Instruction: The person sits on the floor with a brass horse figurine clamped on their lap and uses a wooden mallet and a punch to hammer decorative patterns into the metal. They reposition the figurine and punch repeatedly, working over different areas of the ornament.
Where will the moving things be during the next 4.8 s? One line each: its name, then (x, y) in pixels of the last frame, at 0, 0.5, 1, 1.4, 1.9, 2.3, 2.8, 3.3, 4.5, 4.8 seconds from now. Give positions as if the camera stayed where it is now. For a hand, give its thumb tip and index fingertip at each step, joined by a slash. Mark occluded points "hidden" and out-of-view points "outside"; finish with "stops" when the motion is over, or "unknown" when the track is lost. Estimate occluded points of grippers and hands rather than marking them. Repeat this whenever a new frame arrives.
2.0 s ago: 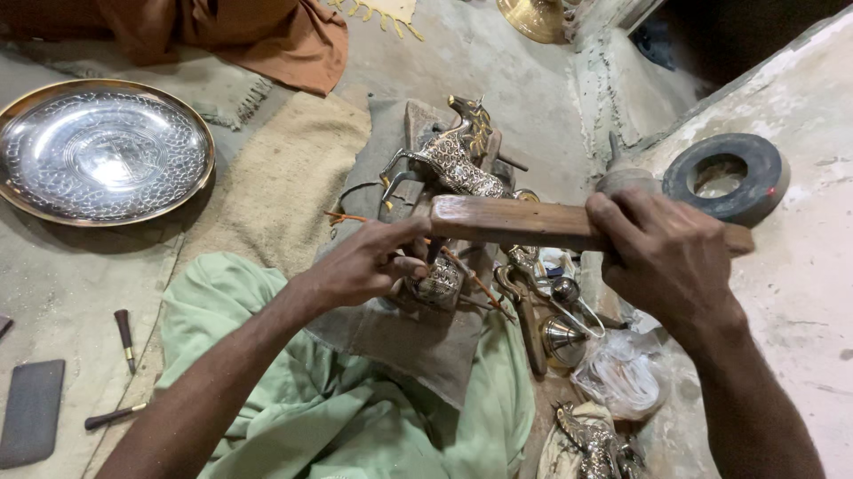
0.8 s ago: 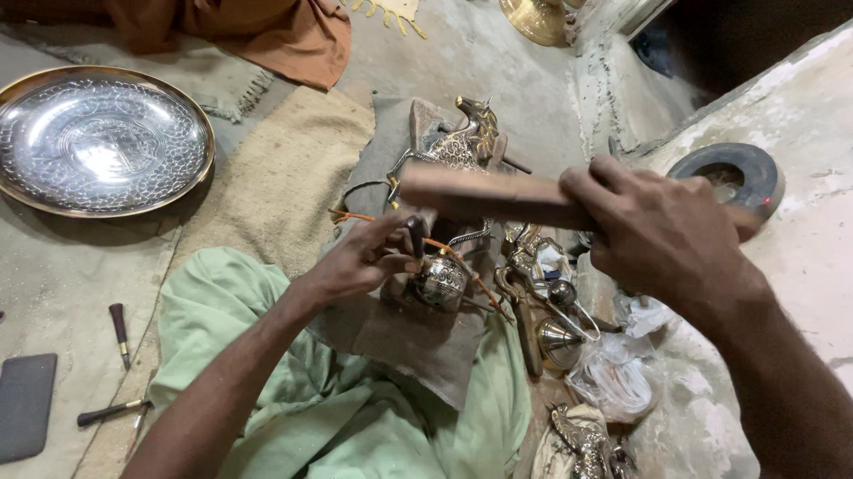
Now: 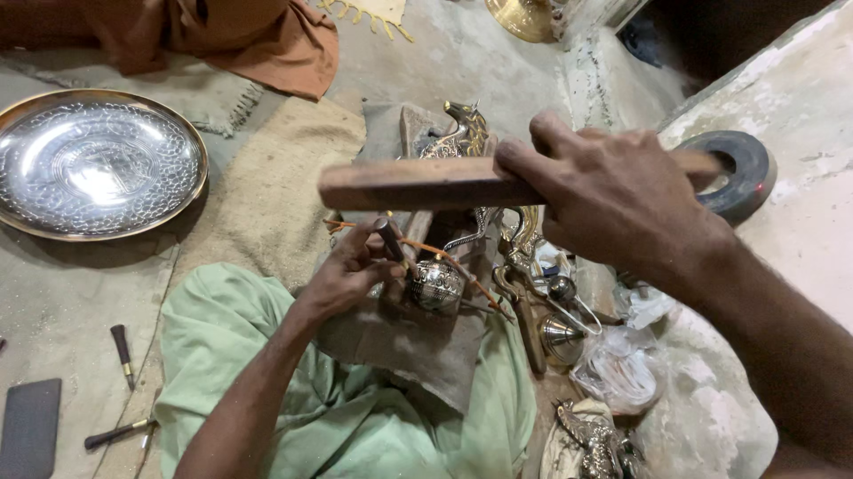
wooden mallet stick: (520, 181) (535, 187) (538, 207) (574, 203) (582, 189) (514, 153) (539, 215) (561, 287) (574, 277) (555, 284)
dark metal punch: (395, 246) (345, 200) (399, 126) (422, 121) (478, 131) (433, 113) (458, 247) (492, 269) (481, 272) (478, 271)
engraved brass horse figurine on ball base: (446, 150) (446, 150) (467, 181) (494, 186) (523, 193) (471, 186) stops
left hand: (401, 268)/(404, 225) (364, 223)/(347, 189) (405, 143)/(396, 152) (438, 124)/(433, 137) (498, 122)/(501, 132) (451, 113)/(460, 113) (449, 281)/(458, 233) (467, 285)/(503, 259) (455, 286)/(491, 256) (450, 289)/(488, 265)
right hand: (551, 193)/(513, 163) (574, 214)/(558, 170) (513, 235)/(520, 211) (528, 249)/(542, 214) (520, 256)/(550, 201) (476, 190)/(505, 138) (515, 263)/(546, 230) (557, 320)/(578, 291) (562, 316)/(578, 288) (564, 323)/(575, 291)

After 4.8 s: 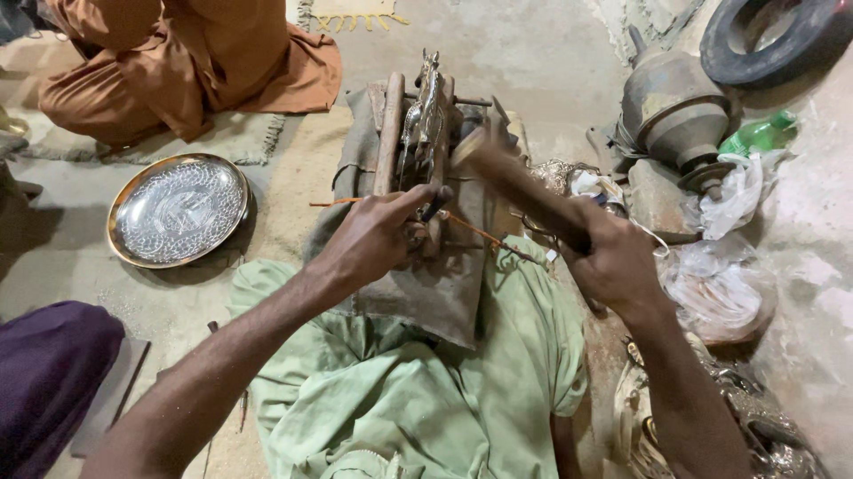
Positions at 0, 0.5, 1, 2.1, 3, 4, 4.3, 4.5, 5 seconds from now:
wooden mallet stick: (544, 204) (536, 211) (543, 201) (599, 149) (556, 164) (563, 145) (544, 140) (562, 117) (544, 122)
dark metal punch: (433, 206) (424, 211) (425, 208) (422, 203) (417, 202) (409, 200) stops
left hand: (413, 230)/(440, 198) (407, 231)/(434, 182) (408, 227)/(431, 180) (402, 226)/(424, 185) (400, 225)/(415, 183) (405, 228)/(410, 179) stops
right hand: (565, 242)/(567, 205) (577, 241)/(568, 200) (586, 228)/(572, 190) (571, 195)/(600, 158) (560, 179)/(569, 151) (550, 168)/(571, 126) (561, 158)/(555, 127) (550, 159)/(569, 116) (557, 162)/(563, 115)

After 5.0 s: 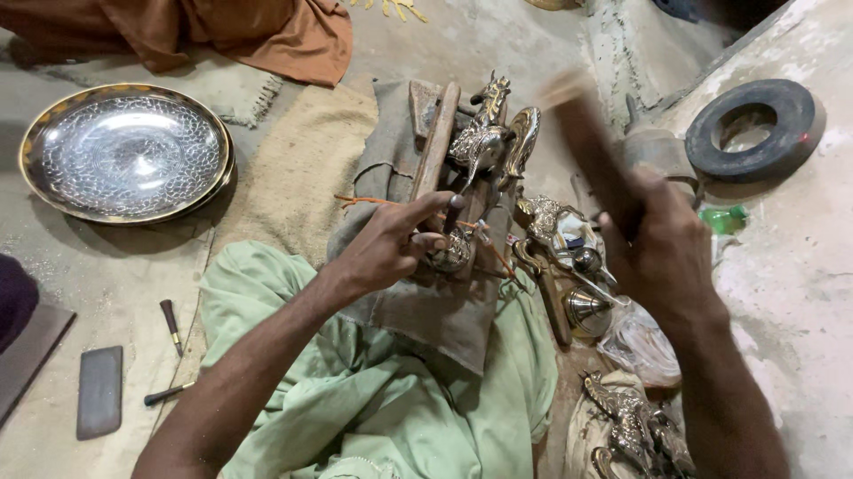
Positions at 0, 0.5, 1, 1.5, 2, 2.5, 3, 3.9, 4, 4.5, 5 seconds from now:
wooden mallet stick: (610, 180) (592, 193) (582, 198) (565, 202) (575, 195) (555, 260) (544, 273) (581, 276) (555, 282) (587, 267) (575, 268)
dark metal punch: (450, 218) (444, 216) (439, 218) (424, 220) (418, 223) (484, 226) (491, 241) (488, 239) (487, 238) (485, 237) (480, 232)
left hand: (440, 242)/(457, 199) (434, 241)/(446, 192) (434, 244)/(443, 197) (425, 246)/(427, 202) (427, 250)/(424, 218) (465, 256)/(491, 216) (467, 255)/(507, 228) (460, 254)/(499, 226) (459, 253)/(501, 228) (453, 252)/(499, 224) (440, 243)/(494, 222)
right hand: (611, 218)/(633, 180) (619, 214)/(621, 177) (626, 220)/(611, 185) (609, 222)/(593, 182) (614, 235)/(610, 179) (546, 297)/(574, 275) (553, 314)/(568, 278) (571, 311)/(591, 274) (583, 324)/(588, 275) (573, 297)/(594, 261) (595, 292)/(598, 255)

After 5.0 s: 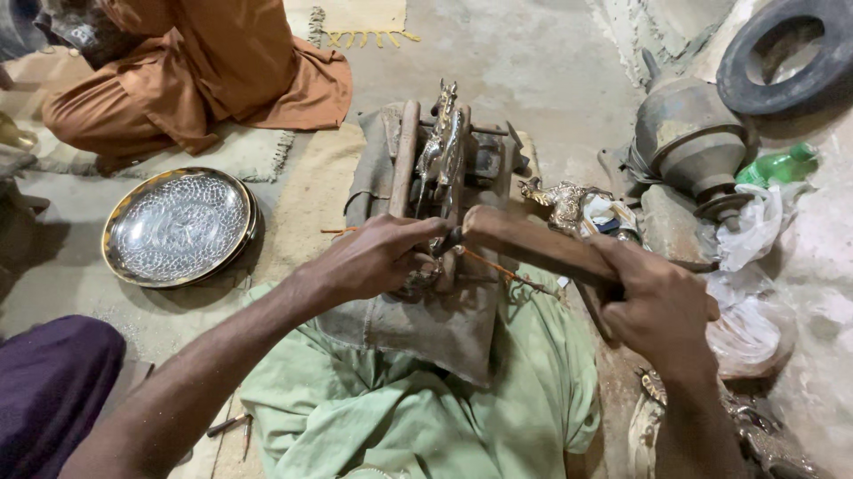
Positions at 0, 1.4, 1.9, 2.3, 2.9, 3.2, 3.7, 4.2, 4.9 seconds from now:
wooden mallet stick: (573, 258) (576, 231) (564, 216) (565, 204) (560, 200) (540, 197) (506, 207) (586, 305) (600, 377)
dark metal punch: (446, 242) (434, 242) (426, 241) (420, 239) (416, 237) (411, 238) (398, 249) (443, 110) (425, 78)
engraved brass horse figurine on ball base: (439, 154) (439, 154) (439, 154) (439, 154) (439, 154) (439, 154) (439, 154) (458, 145) (447, 163)
left hand: (410, 259)/(458, 230) (408, 264)/(438, 224) (413, 262)/(432, 218) (410, 262)/(430, 220) (408, 262)/(421, 221) (407, 262)/(418, 223) (403, 260)/(403, 242) (469, 142)/(429, 138) (452, 126)/(425, 99)
right hand: (603, 281)/(595, 241) (611, 239)/(593, 202) (589, 215)/(588, 184) (613, 202)/(591, 177) (574, 212)/(571, 175) (577, 202)/(558, 166) (552, 216)/(548, 174) (578, 324)/(596, 291) (463, 158)/(452, 146)

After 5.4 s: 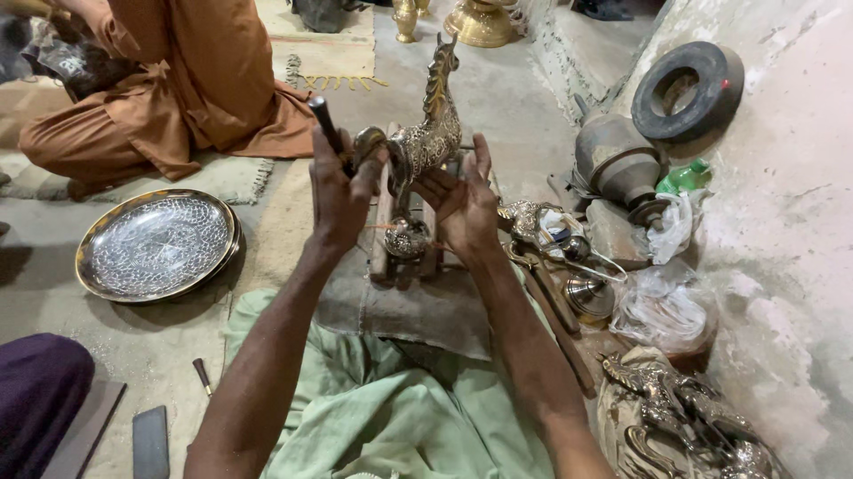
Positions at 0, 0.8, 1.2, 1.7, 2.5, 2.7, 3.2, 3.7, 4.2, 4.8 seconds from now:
wooden mallet stick: (561, 335) hidden hidden (548, 311) (560, 307) (568, 279) (541, 218) (528, 231) (544, 220) (569, 195)
dark metal punch: (332, 136) (350, 117) (344, 134) (305, 149) (440, 218) (446, 223) (446, 225) (439, 226) stops
engraved brass horse figurine on ball base: (424, 149) (429, 166) stops
left hand: (381, 142)/(352, 144) (389, 129)/(365, 120) (382, 143)/(361, 134) (332, 163)/(315, 162) (431, 241)/(446, 201) (421, 242)/(448, 209) (419, 247)/(448, 210) (419, 250)/(440, 208) (415, 248)/(442, 208) (408, 251)/(441, 209)
right hand: (472, 152)/(474, 127) (442, 247)/(433, 225) (480, 270)/(478, 255) (540, 330)/(544, 308) (547, 323)/(559, 321) (547, 312)/(564, 313) (544, 252)/(562, 231) (566, 258)/(558, 229) (551, 254)/(559, 223) (553, 234)/(566, 205)

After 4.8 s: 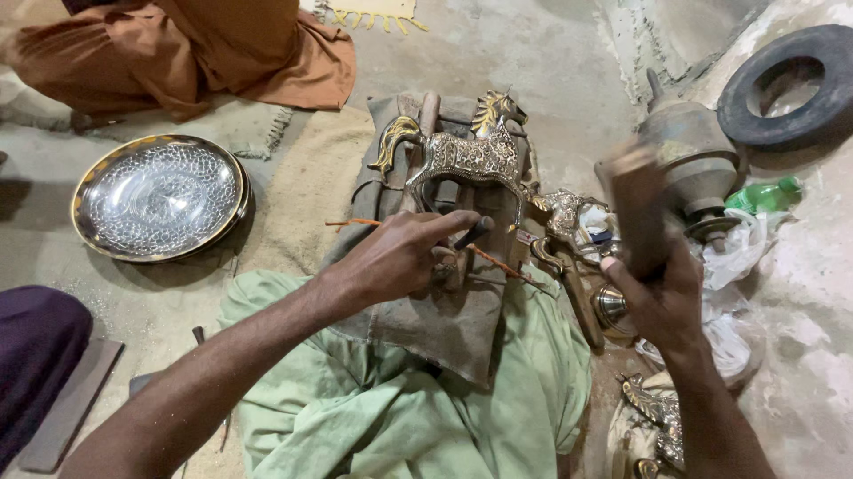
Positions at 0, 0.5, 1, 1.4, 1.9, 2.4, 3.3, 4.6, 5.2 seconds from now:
wooden mallet stick: (642, 224) (619, 214) (643, 187) (610, 216) (600, 213) (593, 208) (579, 212) (574, 211) (589, 179)
dark metal punch: (472, 236) (467, 237) (466, 234) (465, 232) (457, 235) (456, 233) (447, 234) (437, 230) (437, 224)
left hand: (434, 261)/(480, 219) (424, 264)/(476, 221) (424, 259)/(472, 217) (426, 256)/(472, 212) (437, 259)/(474, 218) (439, 259)/(467, 214) (418, 256)/(462, 213) (422, 256)/(445, 211) (424, 254)/(442, 206)
right hand: (607, 259)/(631, 229) (604, 245)/(628, 221) (604, 238)/(630, 214) (602, 233)/(619, 209) (609, 226)/(619, 202) (613, 212)/(618, 190) (611, 215)/(600, 192) (598, 216)/(593, 186) (592, 185)/(606, 164)

